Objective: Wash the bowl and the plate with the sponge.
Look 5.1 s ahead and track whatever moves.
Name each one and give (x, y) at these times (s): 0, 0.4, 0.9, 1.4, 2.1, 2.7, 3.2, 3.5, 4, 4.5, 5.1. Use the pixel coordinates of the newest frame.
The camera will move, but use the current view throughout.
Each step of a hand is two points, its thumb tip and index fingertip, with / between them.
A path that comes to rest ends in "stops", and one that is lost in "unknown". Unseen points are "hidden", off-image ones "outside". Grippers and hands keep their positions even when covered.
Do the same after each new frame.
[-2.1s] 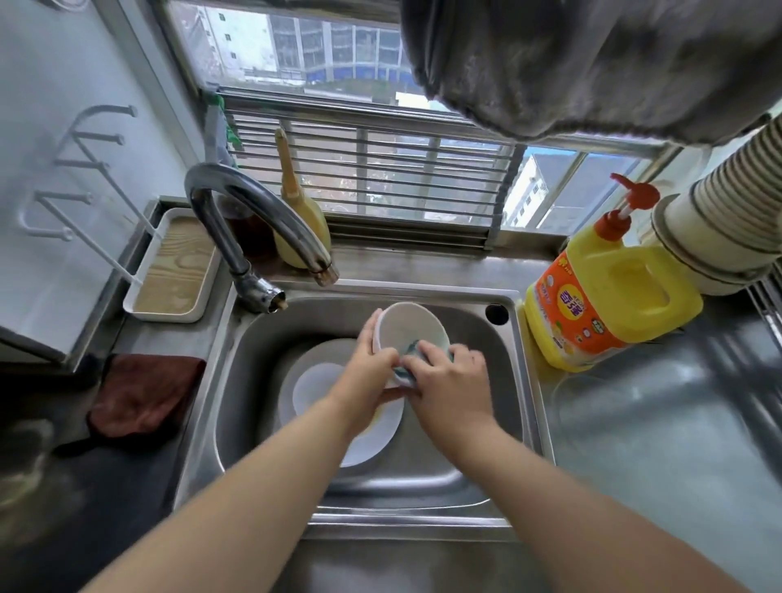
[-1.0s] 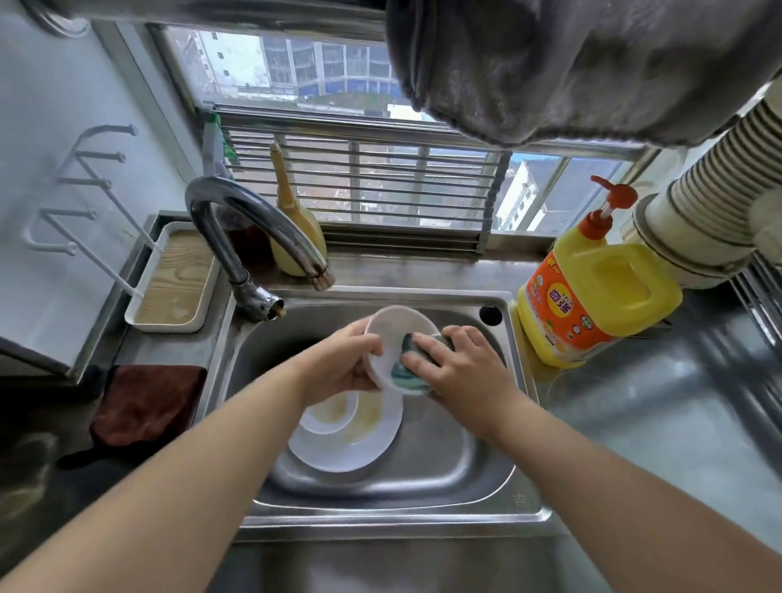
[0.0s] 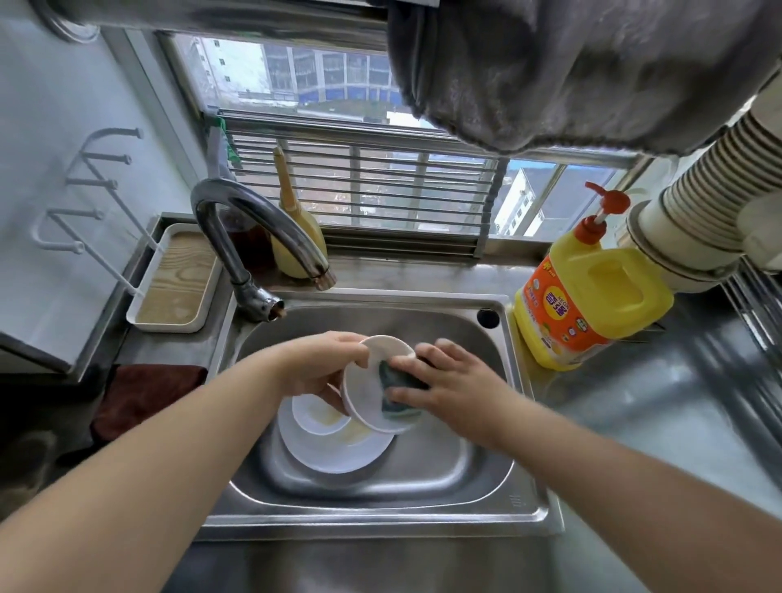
small white bowl: (384, 384) (400, 342) (402, 359) (407, 330) (409, 355) (401, 343) (410, 342) (404, 356) (409, 346) (416, 355) (399, 352)
green sponge: (401, 386) (393, 376) (419, 364) (404, 368) (405, 387) (399, 382) (399, 378) (407, 381) (425, 358) (426, 322) (453, 389)
left hand: (363, 364)/(390, 354) (379, 358)/(384, 322) (378, 365)/(411, 331) (383, 345)/(388, 305) (380, 365)/(412, 328) (382, 354)/(387, 311) (396, 347)/(401, 305) (387, 318)/(396, 310) (394, 312)/(405, 303) (399, 304)/(415, 307) (365, 316)/(387, 332)
right hand: (425, 399)/(398, 392) (382, 399)/(389, 382) (437, 388)/(415, 368) (416, 400)/(411, 370) (407, 396)/(399, 378) (392, 397)/(382, 359) (397, 374)/(394, 362) (406, 385)/(387, 375) (435, 362)/(419, 350) (448, 347)/(432, 349) (446, 397)/(414, 335)

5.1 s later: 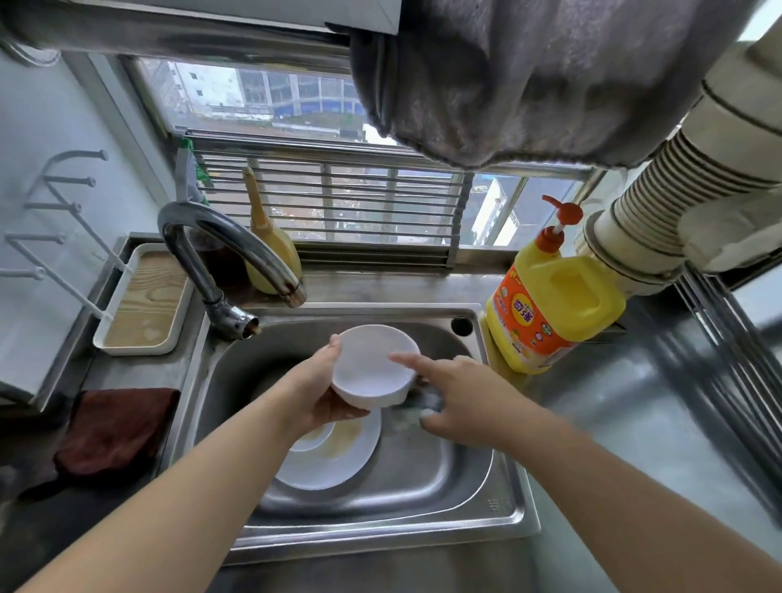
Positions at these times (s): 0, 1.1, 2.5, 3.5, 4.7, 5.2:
small white bowl: (374, 364) (381, 368) (364, 351) (384, 380) (401, 393) (401, 393)
small white bowl: (312, 434) (312, 434) (312, 434) (312, 434) (312, 434) (297, 403)
green sponge: (426, 399) (412, 328) (399, 373) (423, 363) (422, 409) (377, 423)
left hand: (339, 330)/(362, 345) (370, 361)/(378, 368) (341, 350)/(362, 346) (372, 377)/(383, 381) (341, 395)/(335, 391) (282, 434)/(285, 426)
right hand: (420, 407)/(387, 347) (412, 326)/(413, 302) (393, 399)/(393, 350) (421, 357)/(409, 343) (425, 389)/(413, 395) (377, 406)/(365, 407)

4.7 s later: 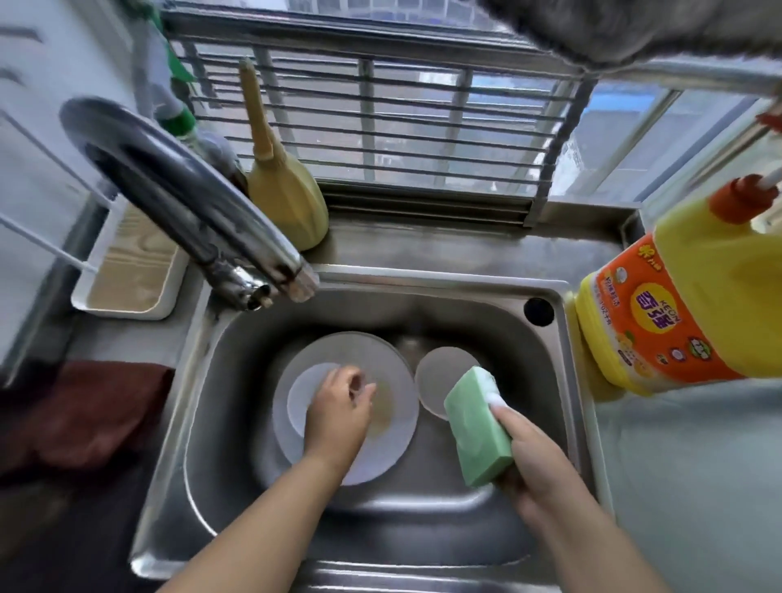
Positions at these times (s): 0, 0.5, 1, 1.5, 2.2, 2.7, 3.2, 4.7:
small white bowl: (315, 399) (325, 403) (354, 395) (401, 427) (392, 418) (380, 419) (395, 435) (392, 401)
green sponge: (477, 424) (414, 436) (431, 390) (510, 416) (503, 441) (490, 458) (413, 425) (420, 403)
left hand: (370, 385)/(363, 377) (300, 416)/(305, 405) (324, 415)/(336, 343) (364, 407)/(388, 350) (425, 432)/(401, 364) (369, 367)/(353, 338) (373, 386)/(382, 359) (355, 413)/(395, 338)
right hand: (483, 400)/(465, 402) (416, 413)/(400, 410) (423, 381)/(425, 360) (501, 402)/(505, 375) (499, 422)/(497, 395) (483, 447)/(485, 412) (440, 498)/(414, 444) (443, 412)/(418, 388)

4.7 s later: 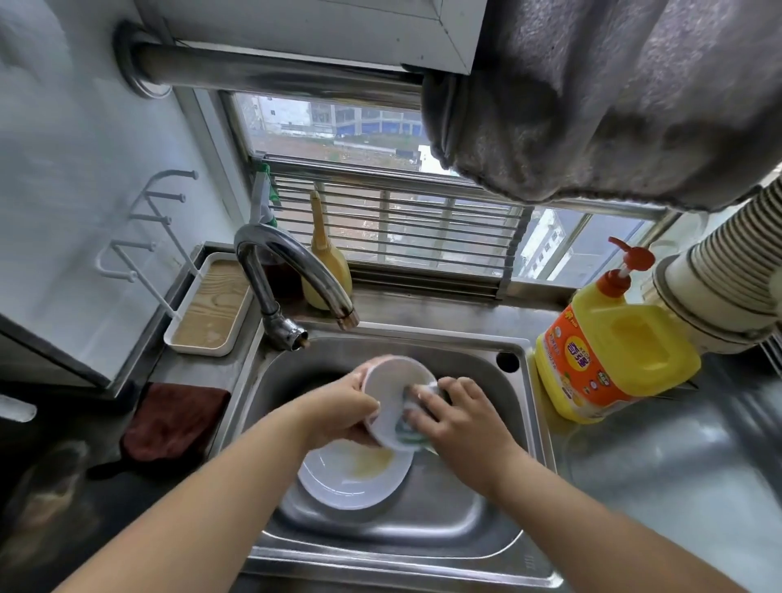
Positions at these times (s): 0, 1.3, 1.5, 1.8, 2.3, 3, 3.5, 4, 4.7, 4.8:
small white bowl: (398, 402) (401, 393) (392, 415) (392, 425) (391, 422) (393, 414) (394, 405) (402, 454) (390, 434) (402, 407)
green sponge: (417, 418) (405, 415) (398, 436) (421, 402) (391, 449) (389, 445) (421, 409) (431, 405) (403, 452) (407, 436)
left hand: (372, 417)/(400, 368) (376, 428)/(384, 370) (360, 431)/(392, 380) (359, 414)/(408, 393) (364, 423)/(390, 381) (366, 435)/(379, 382) (365, 420)/(395, 382) (371, 442)/(414, 416) (356, 425)/(399, 406) (369, 411)/(400, 375)
right hand: (433, 425)/(415, 406) (423, 446)/(407, 416) (416, 453)/(397, 433) (420, 413)/(402, 406) (402, 476)/(387, 443) (400, 485)/(390, 445) (437, 422)/(416, 408) (439, 451)/(413, 442) (429, 450)/(411, 442) (432, 441)/(415, 422)

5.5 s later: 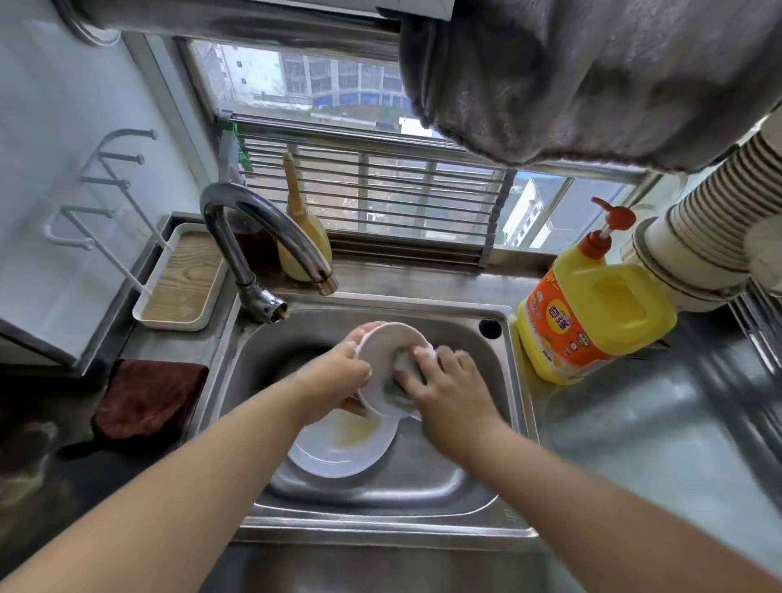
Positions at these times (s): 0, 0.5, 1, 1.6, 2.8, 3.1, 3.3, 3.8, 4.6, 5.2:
small white bowl: (395, 369) (372, 367) (399, 367) (372, 354) (399, 336) (386, 340) (376, 331) (386, 350) (404, 360) (390, 346)
green sponge: (408, 374) (445, 387) (412, 424) (441, 335) (448, 339) (418, 341) (399, 346) (413, 325) (441, 325) (442, 371)
left hand: (360, 379)/(394, 332) (347, 376)/(355, 349) (394, 397)/(387, 349) (368, 354)/(371, 357) (369, 329)/(389, 321) (396, 358)/(407, 346) (376, 335)/(397, 326) (364, 349)/(376, 337) (381, 353)/(394, 347) (354, 342)/(366, 337)
right hand: (425, 409)/(406, 380) (457, 420)/(431, 368) (426, 420)/(411, 407) (443, 353)/(425, 300) (447, 311)/(433, 301) (405, 352)/(410, 312) (391, 372)/(384, 327) (410, 339)/(398, 292) (441, 321)/(438, 297) (438, 352)/(438, 329)

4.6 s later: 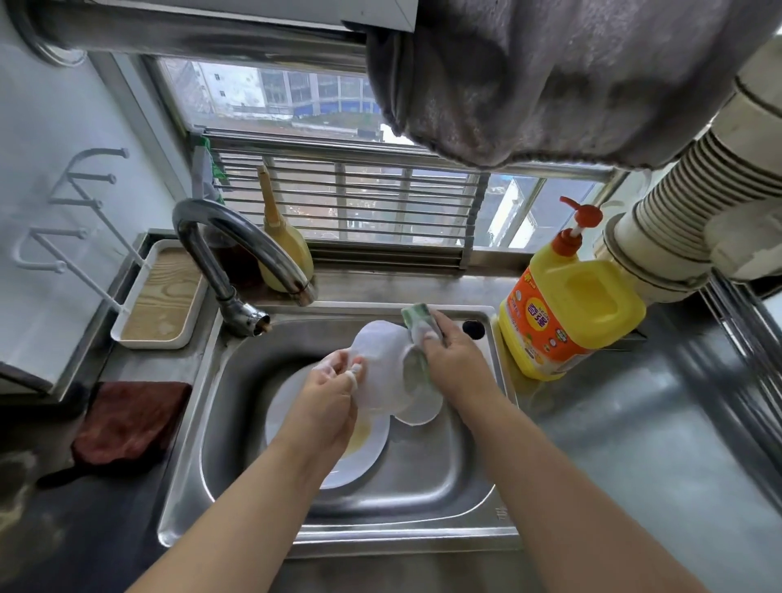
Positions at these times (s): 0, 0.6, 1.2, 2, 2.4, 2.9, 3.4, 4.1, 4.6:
small white bowl: (385, 366) (372, 354) (395, 369) (408, 384) (419, 389) stops
green sponge: (422, 329) (425, 374) (445, 383) (466, 410) (445, 408) (405, 414) (394, 420) (428, 424) (467, 429)
white plate: (328, 425) (328, 425) (328, 425) (328, 425) (328, 425) (328, 425) (326, 421) (324, 422) (368, 423)
left hand: (363, 360)/(375, 353) (336, 350)/(347, 344) (365, 364)/(376, 361) (384, 433)/(392, 433) (410, 405)/(400, 399) (288, 423)/(255, 423) (293, 416)/(265, 421) (289, 426)/(292, 402) (332, 416)/(354, 371)
right hand: (421, 324)/(418, 301) (420, 356)/(420, 333) (442, 369)/(447, 349) (471, 387)/(460, 382) (447, 387)/(439, 388) (403, 396)/(397, 396) (391, 403)/(387, 402) (424, 404)/(422, 401) (461, 405)/(461, 401)

